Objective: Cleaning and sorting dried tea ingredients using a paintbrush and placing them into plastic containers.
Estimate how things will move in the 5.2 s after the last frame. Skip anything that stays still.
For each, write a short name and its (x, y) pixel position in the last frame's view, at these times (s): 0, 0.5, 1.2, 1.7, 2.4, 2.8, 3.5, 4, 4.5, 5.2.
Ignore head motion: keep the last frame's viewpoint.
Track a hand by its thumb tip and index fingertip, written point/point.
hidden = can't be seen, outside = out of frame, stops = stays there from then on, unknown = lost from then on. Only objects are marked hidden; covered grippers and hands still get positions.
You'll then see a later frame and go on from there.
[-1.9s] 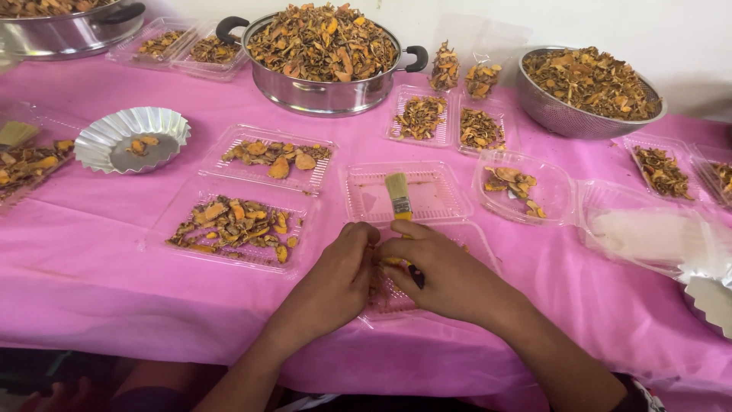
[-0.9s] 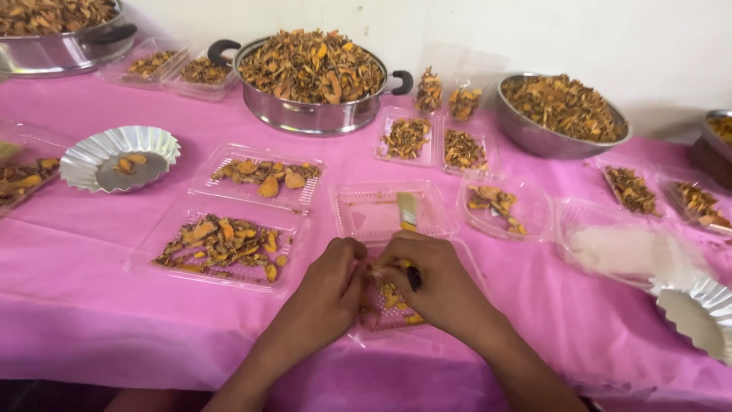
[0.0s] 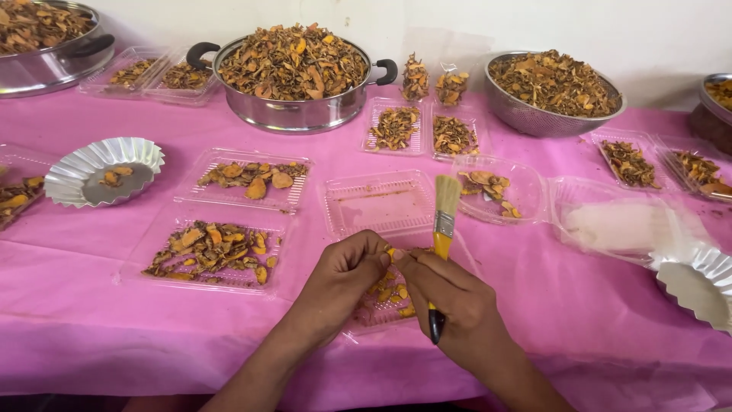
yellow-handled paintbrush: (441, 248) (465, 278) (446, 305) (409, 246) (421, 249) (431, 245) (457, 253) (515, 135) (486, 219) (441, 230)
small dried yellow root slice: (390, 253) (386, 231) (389, 239) (393, 257) (387, 255) (389, 253) (383, 251) hidden hidden hidden
left hand: (390, 254)/(377, 272) (379, 235)/(369, 254) (382, 241)/(380, 257) (391, 255)/(387, 270) (386, 266)/(396, 248) (382, 269)/(377, 272) (377, 258)/(369, 269) (365, 262)/(371, 250) (362, 266)/(374, 263) (394, 254)/(395, 268)
right hand: (411, 277)/(395, 263) (500, 304)/(462, 266) (468, 310)/(440, 302) (407, 268)/(399, 255) (400, 254)/(398, 249) (424, 242)/(410, 236) (449, 275)/(431, 244) (499, 151)/(491, 156) (468, 259)/(459, 258) (412, 258)/(405, 250)

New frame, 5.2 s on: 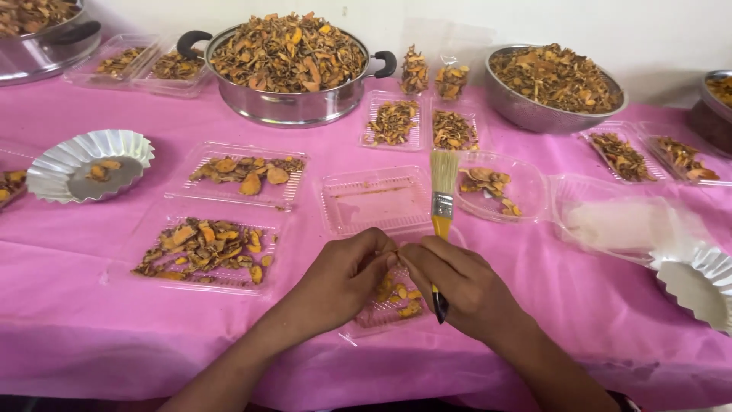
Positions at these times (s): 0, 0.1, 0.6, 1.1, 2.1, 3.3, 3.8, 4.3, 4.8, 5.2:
yellow-handled paintbrush: (441, 231) (435, 234) (486, 296) (440, 313) (451, 323) (419, 248) (469, 309) (487, 314) (436, 328) (434, 254)
dried orange root slice: (397, 254) (393, 251) (386, 251) (377, 252) (380, 250) (393, 266) (389, 256) (386, 255) (379, 252) (405, 263)
left hand: (392, 255)/(393, 270) (387, 254)/(389, 268) (377, 250)/(364, 270) (375, 256)/(369, 272) (372, 246)/(356, 270) (381, 271)/(385, 275) (384, 278)/(371, 281) (382, 273)/(369, 283) (376, 264)/(364, 277) (403, 275)/(385, 289)
right hand: (411, 260)/(404, 252) (404, 262)/(397, 256) (517, 305)/(479, 277) (458, 365)/(430, 309) (485, 362)/(445, 315) (403, 266)/(397, 261) (508, 351)/(448, 331) (516, 332)/(475, 310) (455, 374)/(433, 341) (412, 283)/(414, 262)

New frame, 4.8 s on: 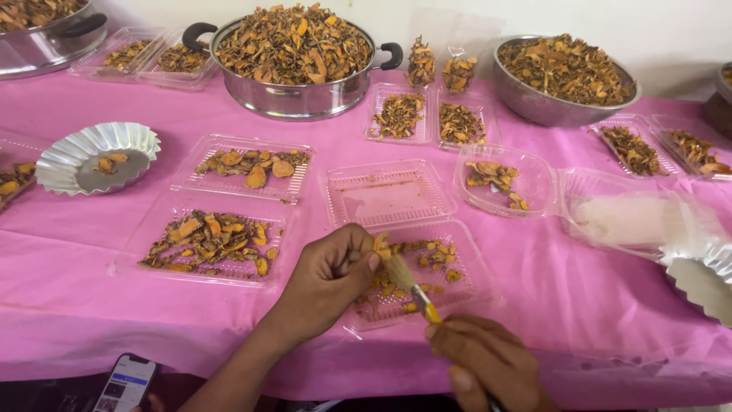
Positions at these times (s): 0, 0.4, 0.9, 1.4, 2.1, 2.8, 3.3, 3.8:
yellow-handled paintbrush: (438, 323) (437, 249) (538, 156) (451, 236) (405, 242) (415, 253) (458, 320) (450, 319)
dried orange root slice: (381, 246) (408, 258) hidden hidden hidden hidden hidden hidden
left hand: (379, 258)/(366, 272) (405, 270)/(387, 283) (365, 256)/(366, 252) (366, 257)/(371, 251) (362, 257)/(368, 265) (384, 265)/(366, 284) (378, 261)/(377, 277) (378, 265)/(386, 272)
right hand: (457, 369)/(435, 336) (415, 277)/(417, 256) (512, 169)/(513, 158) (446, 271)/(422, 260) (405, 285)/(391, 280) (402, 283)/(389, 270) (462, 327)/(440, 308) (456, 337)/(433, 310)

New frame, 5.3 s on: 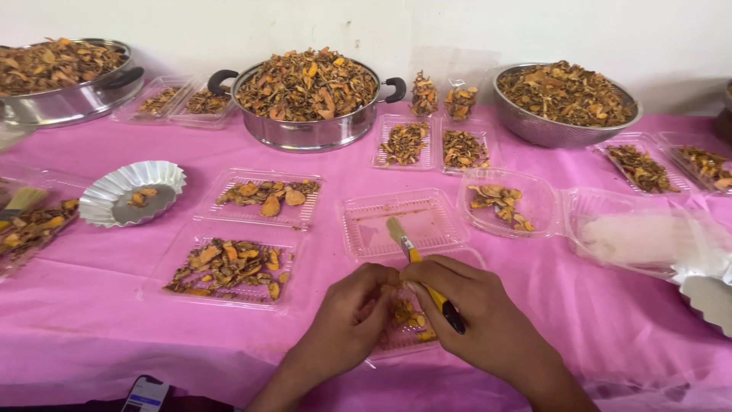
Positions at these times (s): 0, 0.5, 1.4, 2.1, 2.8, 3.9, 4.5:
yellow-handled paintbrush: (423, 272) (464, 306) (452, 313) (544, 177) (424, 260) (438, 252) (436, 270)
small dried yellow root slice: (403, 280) (393, 277) (392, 277) (513, 194) hidden hidden hidden
left hand: (391, 292)/(400, 285) (387, 288)/(384, 297) (386, 285)/(388, 292) (384, 287)/(388, 282) (371, 294)/(383, 288) (385, 289)/(390, 288) (386, 289)/(395, 291)
right hand: (414, 289)/(398, 284) (462, 310)/(453, 285) (437, 333)/(412, 310) (520, 188)/(521, 193) (405, 305)/(396, 301) (405, 281)/(400, 280) (402, 284)/(402, 287)

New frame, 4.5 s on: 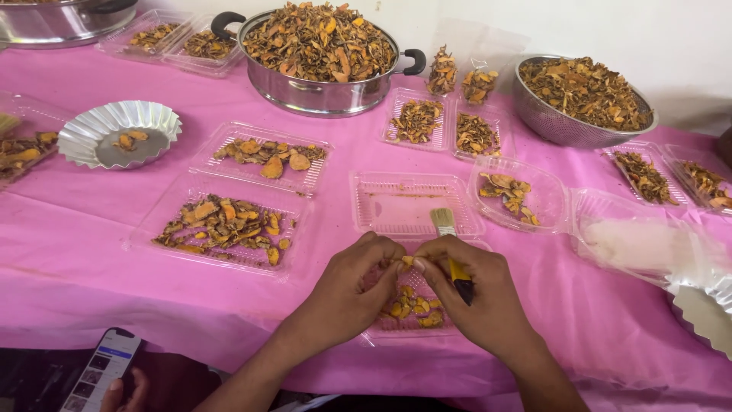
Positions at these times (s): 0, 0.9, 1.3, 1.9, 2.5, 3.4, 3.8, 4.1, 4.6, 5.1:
yellow-handled paintbrush: (454, 254) (468, 328) (439, 277) (439, 249) (439, 327) (479, 232) (551, 170) (512, 216) (432, 260) (464, 240)
dried yellow-orange root slice: (408, 261) (396, 253) (394, 259) (407, 267) (390, 251) hidden hidden hidden hidden hidden
left hand: (399, 268)/(407, 271) (390, 267)/(382, 277) (391, 257)/(381, 275) (399, 269)/(401, 280) (389, 256)/(393, 261) (391, 264)/(394, 245) (379, 263)/(378, 239) (373, 257)/(377, 230) (385, 248)/(388, 232) (398, 244)/(400, 237)
right hand: (417, 265)/(417, 268) (476, 369)/(444, 317) (429, 303)/(415, 280) (413, 263)/(415, 267) (437, 329)/(425, 302) (464, 237)/(453, 234) (535, 176)/(536, 169) (500, 239)/(463, 229) (403, 315)/(387, 300) (432, 267)/(428, 262)

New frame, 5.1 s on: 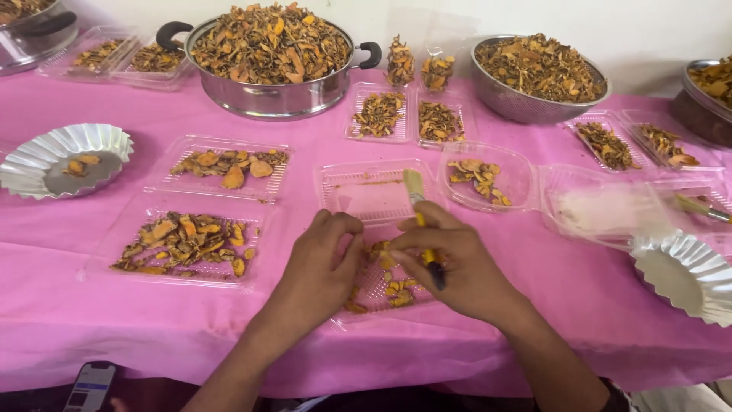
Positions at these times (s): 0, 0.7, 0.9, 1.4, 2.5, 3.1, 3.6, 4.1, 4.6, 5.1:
yellow-handled paintbrush: (423, 228) (459, 230) (449, 269) (461, 285) (432, 235) (457, 290) (450, 213) (440, 217) (423, 228) (429, 211)
small dried yellow root slice: (385, 248) (383, 229) (384, 226) (378, 230) (389, 237) (385, 238) hidden hidden hidden hidden
left hand: (360, 239)/(362, 232) (380, 235)/(381, 246) (380, 233)/(367, 252) (379, 232)/(366, 253) (380, 239)/(376, 257) (376, 239)/(375, 255) (375, 235)/(383, 249) (347, 259)/(359, 263) (356, 259)/(360, 270) (381, 254)/(374, 263)
right hand: (395, 258)/(390, 254) (450, 232)/(430, 203) (469, 296)/(432, 268) (474, 288)/(453, 276) (417, 245)/(404, 234) (453, 290)/(433, 269) (427, 230)/(421, 226) (412, 258)/(396, 244) (407, 271)/(393, 266) (390, 243)/(392, 248)

